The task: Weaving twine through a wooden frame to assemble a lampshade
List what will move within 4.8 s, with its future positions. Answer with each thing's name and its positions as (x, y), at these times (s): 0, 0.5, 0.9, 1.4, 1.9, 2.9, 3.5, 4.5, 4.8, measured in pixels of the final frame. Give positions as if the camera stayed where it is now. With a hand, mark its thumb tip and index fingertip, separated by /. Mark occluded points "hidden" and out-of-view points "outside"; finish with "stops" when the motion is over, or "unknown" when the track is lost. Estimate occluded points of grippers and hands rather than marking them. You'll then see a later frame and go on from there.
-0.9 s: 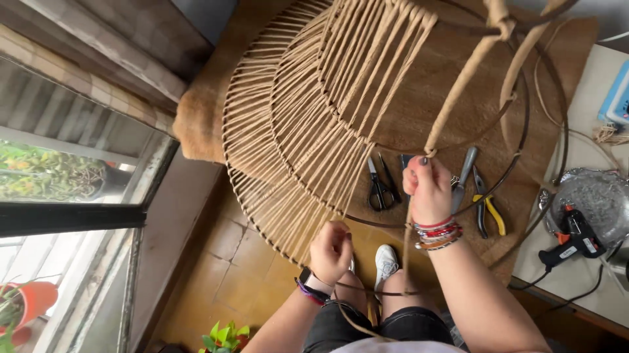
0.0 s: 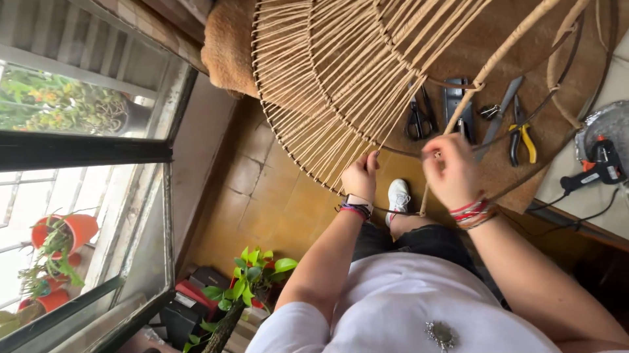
tan twine strand: (378, 147) (378, 149) (386, 149) (383, 148) (367, 169) (379, 194) (358, 187) stops
left hand: (377, 153)/(377, 168) (374, 151)/(377, 165) (391, 152)/(397, 155) (377, 143)/(391, 152) (357, 187)/(359, 184) (377, 226)/(381, 233) (342, 216)/(346, 219) (343, 201)/(349, 206) (346, 201)/(351, 204)
right hand: (432, 153)/(430, 148) (396, 146)/(392, 143) (384, 145)/(383, 150) (406, 160)/(400, 159) (391, 147)/(386, 140) (382, 162)/(378, 159) (377, 161)/(377, 156) (363, 200)/(360, 199) (358, 202)/(355, 202)

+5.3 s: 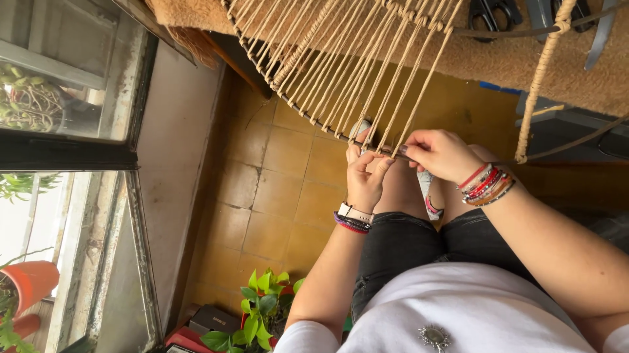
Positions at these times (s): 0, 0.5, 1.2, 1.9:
left hand: (394, 159)/(389, 157) (395, 158)/(400, 152) (396, 162)/(395, 162) (401, 158)/(397, 175)
right hand: (406, 150)/(404, 157) (414, 140)/(412, 135) (424, 158)/(416, 156) (399, 142)/(402, 140)

